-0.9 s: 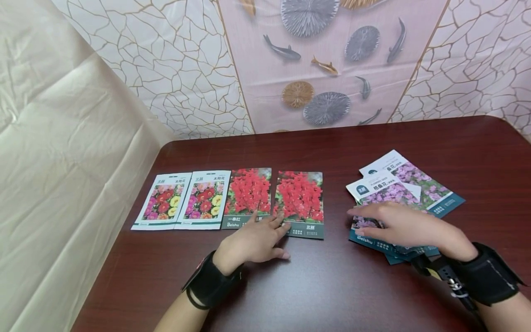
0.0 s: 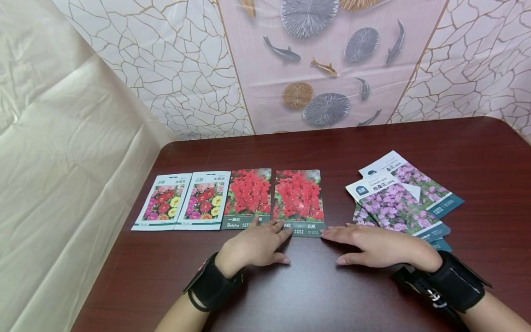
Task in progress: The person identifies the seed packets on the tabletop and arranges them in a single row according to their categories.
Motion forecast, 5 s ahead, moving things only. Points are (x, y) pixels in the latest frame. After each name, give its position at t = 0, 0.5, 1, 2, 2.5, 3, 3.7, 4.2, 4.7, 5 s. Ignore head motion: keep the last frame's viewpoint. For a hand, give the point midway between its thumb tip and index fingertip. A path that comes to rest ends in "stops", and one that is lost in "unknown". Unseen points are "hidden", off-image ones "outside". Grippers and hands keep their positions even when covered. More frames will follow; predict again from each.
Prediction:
right hand: (332, 246) (332, 244) (332, 245) (332, 244) (332, 241) (353, 217) (394, 195) (396, 200) (383, 212) (387, 213)

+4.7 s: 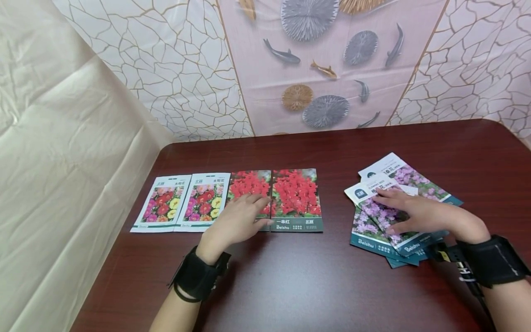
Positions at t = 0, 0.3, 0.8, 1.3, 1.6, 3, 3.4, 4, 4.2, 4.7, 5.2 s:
purple flower seed packet: (396, 212) (402, 211) (420, 207) (440, 207) (445, 208) hidden hidden hidden (433, 177) (395, 179) (369, 195)
purple flower seed packet: (379, 226) (384, 224) (401, 220) (421, 220) (426, 221) (433, 218) stops
purple flower seed packet: (411, 187) (418, 187) (437, 186) (458, 187) (463, 187) stops
left hand: (277, 210) (267, 210) (264, 210) (267, 209) (267, 210) (267, 211) (262, 213) (258, 214) (260, 214) (262, 216) (265, 219)
right hand: (382, 214) (386, 214) (405, 212) (427, 212) (434, 208) unknown

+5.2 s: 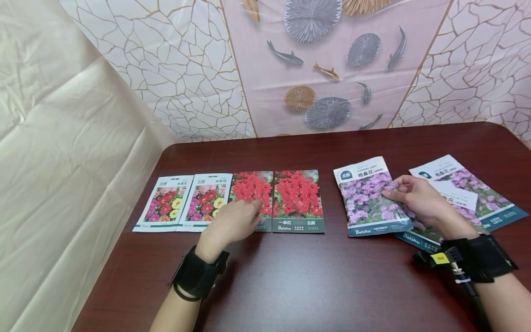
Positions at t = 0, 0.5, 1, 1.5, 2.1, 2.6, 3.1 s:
purple flower seed packet: (371, 196) (360, 206) (359, 207) (356, 206) (351, 202) stops
left hand: (267, 219) (271, 222) (282, 229) (287, 238) stops
right hand: (390, 190) (384, 193) (375, 215) (368, 230) (357, 228) (356, 224) (398, 189)

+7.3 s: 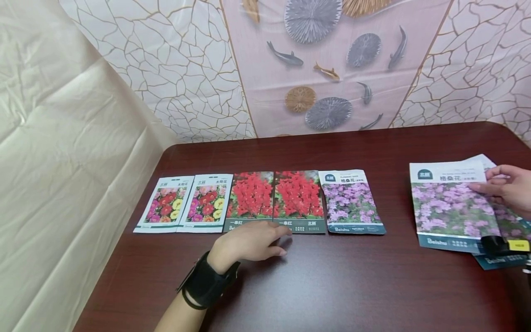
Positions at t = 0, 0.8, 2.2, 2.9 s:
purple flower seed packet: hidden (424, 207) (409, 202) (404, 199)
left hand: (293, 244) (293, 245) (305, 246) (315, 251)

